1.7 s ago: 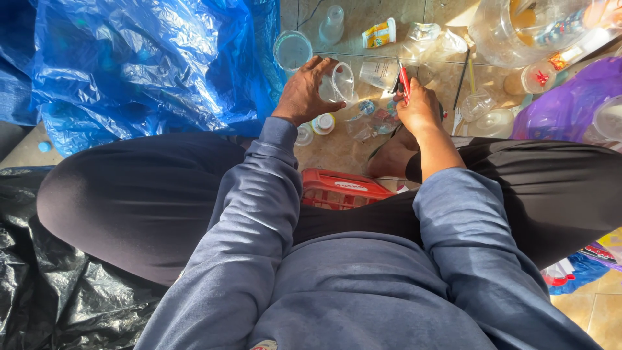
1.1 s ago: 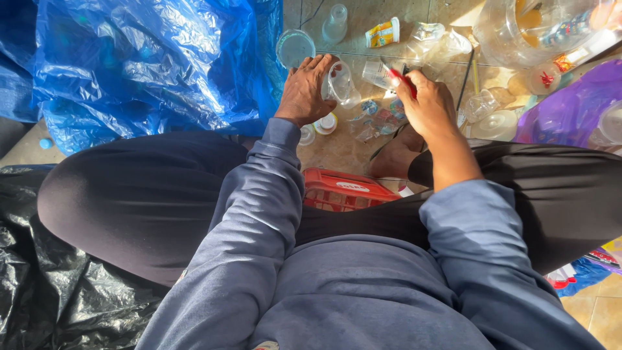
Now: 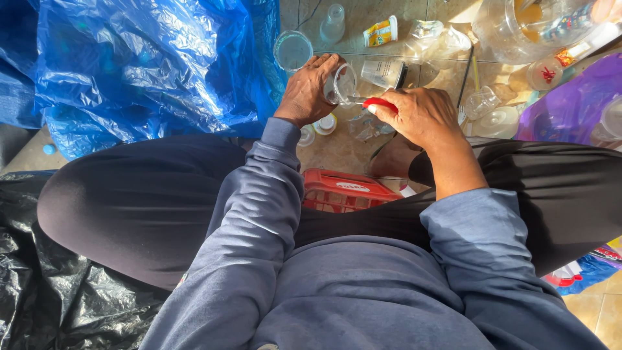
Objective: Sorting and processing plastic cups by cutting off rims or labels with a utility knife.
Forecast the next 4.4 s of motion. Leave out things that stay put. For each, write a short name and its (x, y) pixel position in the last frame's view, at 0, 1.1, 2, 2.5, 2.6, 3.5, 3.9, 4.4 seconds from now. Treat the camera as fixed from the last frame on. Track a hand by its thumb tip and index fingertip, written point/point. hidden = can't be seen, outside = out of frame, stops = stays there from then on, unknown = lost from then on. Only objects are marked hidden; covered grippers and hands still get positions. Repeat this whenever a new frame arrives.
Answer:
red utility knife: (376, 103) (377, 96) (408, 98) (415, 83) (409, 88) (366, 106) (384, 101) (402, 77)
small clear plastic cup: (340, 86) (343, 92) (350, 103) (333, 82) (335, 83) (344, 83) stops
left hand: (339, 89)/(341, 69) (337, 115)/(345, 102) (346, 141)/(366, 103) (343, 117)/(347, 76) (344, 117)/(349, 74) (344, 92)/(352, 61) (343, 100)/(352, 68) (349, 98)/(355, 67)
right hand: (374, 107)/(390, 104) (358, 112)/(365, 103) (375, 103)/(380, 107) (426, 104)/(417, 98) (419, 103)/(415, 100) (371, 110)/(375, 110) (380, 105)/(403, 107) (375, 90)/(387, 76)

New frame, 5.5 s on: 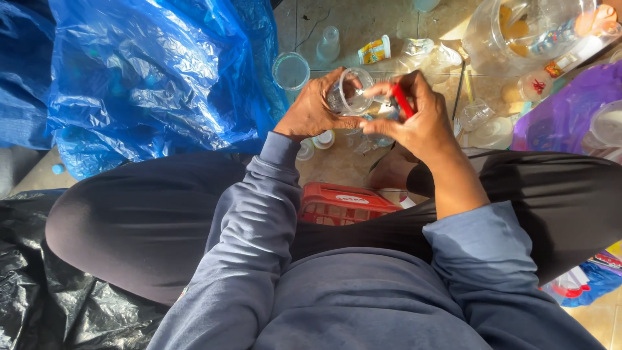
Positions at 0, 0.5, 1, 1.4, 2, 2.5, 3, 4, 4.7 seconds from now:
red utility knife: (402, 101) (409, 101) (392, 114) (380, 124) (394, 106) (403, 110) (408, 85) (457, 9) outside
small clear plastic cup: (351, 93) (345, 91) (344, 89) (346, 89) (355, 91) (374, 108) (366, 100) (319, 49) (324, 58)
left hand: (361, 127)/(356, 90) (342, 113)/(342, 72) (345, 103)/(340, 75) (344, 101)/(342, 74) (361, 120)/(356, 86) (371, 136)/(363, 94) (370, 112)/(361, 80) (338, 28)/(342, 29) (364, 87)/(385, 58)
right hand: (362, 129)/(392, 93) (382, 115)/(402, 97) (382, 123)/(396, 112) (372, 133)/(377, 112) (360, 130)/(380, 94) (374, 136)/(382, 117) (389, 93)/(389, 87) (434, 12)/(441, 8) outside

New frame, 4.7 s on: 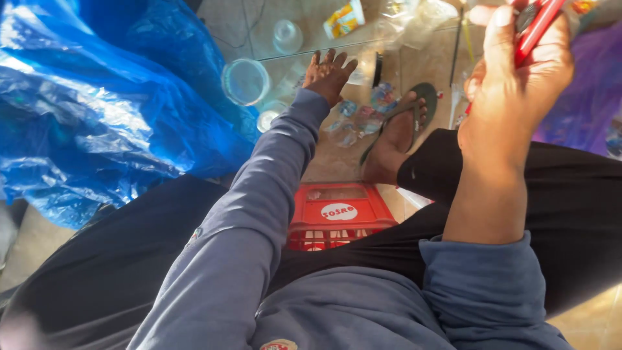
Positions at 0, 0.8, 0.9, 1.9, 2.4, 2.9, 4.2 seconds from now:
red utility knife: (535, 31) (516, 133) (454, 139) (403, 196) (401, 181) (385, 234) (392, 235)
small clear cup with blue label: (343, 133) (369, 162) (371, 156) (339, 182) (347, 223) (329, 191) (338, 217)
left hand: (338, 97)/(353, 60) (357, 156)/(357, 131) (359, 154)/(355, 130) (373, 208)/(334, 160) (376, 244)/(355, 205) (340, 199)/(316, 177) (341, 230)/(333, 209)
right hand: (506, 15)/outside (481, 132)/(481, 122) (429, 144)/(436, 142) (366, 198)/(375, 200) (363, 190)/(369, 190) (393, 239)/(402, 236) (391, 237)/(429, 239)

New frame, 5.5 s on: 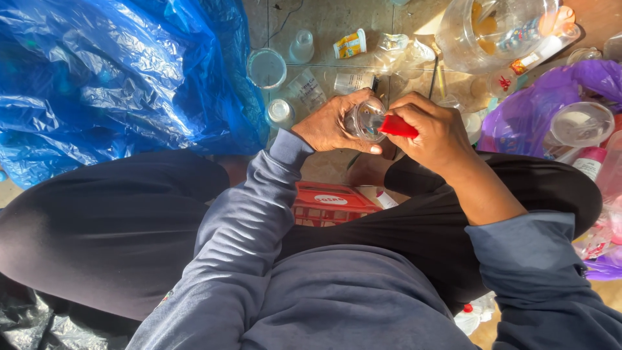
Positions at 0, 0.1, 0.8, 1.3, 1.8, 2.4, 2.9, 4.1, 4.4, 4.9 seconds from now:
red utility knife: (395, 125) (387, 127) (407, 120) (396, 117) (399, 101) (391, 125) (402, 112) (410, 136) (394, 133) (410, 134)
small clear cup with blue label: (365, 119) (360, 116) (372, 133) (381, 148) (375, 109) (374, 114) (377, 104) (370, 106) (369, 110) (360, 110)
left hand: (380, 155)/(383, 116) (376, 153)/(381, 114) (376, 168)/(383, 138) (382, 182)/(390, 156) (376, 127)/(372, 94) (385, 135)/(382, 90) (391, 129)/(380, 94) (387, 142)/(392, 78) (371, 143)/(383, 87) (365, 149)/(353, 107)
right hand: (385, 127)/(394, 121) (380, 125)/(389, 119) (388, 123)/(401, 122) (382, 116)/(393, 110) (368, 106)/(378, 101) (379, 108)/(378, 116) (375, 121)/(383, 117) (378, 133)/(377, 119) (368, 139)/(379, 126) (380, 129)/(386, 137)

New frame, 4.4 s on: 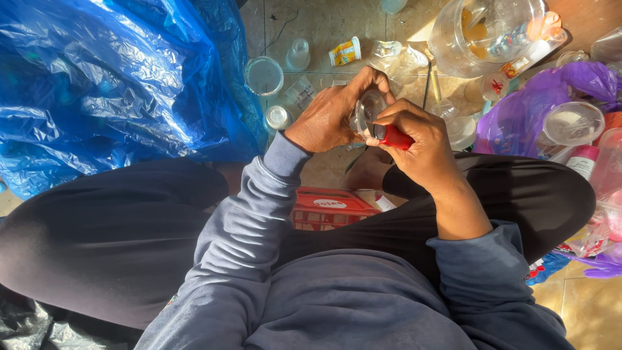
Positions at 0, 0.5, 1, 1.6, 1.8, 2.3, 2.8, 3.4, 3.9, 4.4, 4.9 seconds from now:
red utility knife: (393, 136) (409, 137) (415, 104) (389, 115) (386, 121) (392, 114) (388, 101) (378, 99) (382, 93) (380, 83) (297, 27)
small clear cup with blue label: (367, 114) (358, 114) (342, 104) (318, 95) (324, 97) (318, 79) (340, 93) (347, 98) (348, 102) (339, 85) (285, 44)
left hand: (370, 146)/(381, 90) (364, 153)/(351, 111) (351, 141)/(358, 75) (324, 91)/(332, 71) (333, 101)/(313, 55) (330, 88)/(325, 83) (338, 107)/(349, 92) (336, 92)/(326, 70) (336, 97)/(336, 110) (293, 71)/(294, 84) (220, 29)/(229, 36)
right hand: (367, 142)/(378, 130) (379, 133)/(384, 140) (394, 110)/(405, 103) (399, 131)/(394, 125) (398, 136)/(393, 125) (397, 126)/(397, 127) (380, 110)/(377, 111) (357, 107)/(364, 94) (361, 105)/(367, 91) (355, 93)/(361, 76) (304, 41)/(297, 26)

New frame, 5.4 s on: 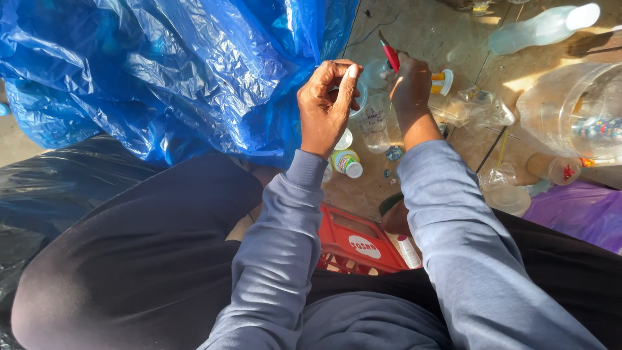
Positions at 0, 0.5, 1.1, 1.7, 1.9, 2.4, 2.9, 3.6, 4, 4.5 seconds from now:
red utility knife: (391, 56) (401, 60) (408, 59) (399, 134) (410, 139) (487, 160) (535, 190) (503, 183) (495, 180) (520, 185)
small clear cup with blue label: (380, 72) (380, 80) (384, 79) (395, 83) (395, 83) (395, 83) hidden hidden hidden hidden
tall clear cup with white print: (354, 98) (354, 98) (354, 98) (353, 89) (345, 90) (359, 105) (383, 115) (397, 151) (391, 150) (388, 135)
tall clear cup with purple print: (374, 123) (374, 123) (374, 123) (384, 124) (390, 126) (444, 130) (473, 169) (457, 142) (452, 143) (474, 144)
left hand: (357, 72)/(355, 82) (349, 76)/(354, 80) (358, 89)/(352, 83) (350, 113)/(347, 106) (343, 105)/(335, 103) (371, 127)/(337, 123) (344, 114)/(336, 122) (376, 139)/(366, 119) (375, 137)/(367, 118) (362, 128)/(352, 114)
right hand: (389, 75)/(391, 54) (382, 79)/(401, 52) (392, 77)/(404, 69) (376, 150)/(401, 139) (390, 156)/(413, 144) (468, 166)/(473, 155) (511, 203)/(522, 179) (480, 184)/(487, 172) (471, 184)/(479, 169) (502, 182)/(510, 173)

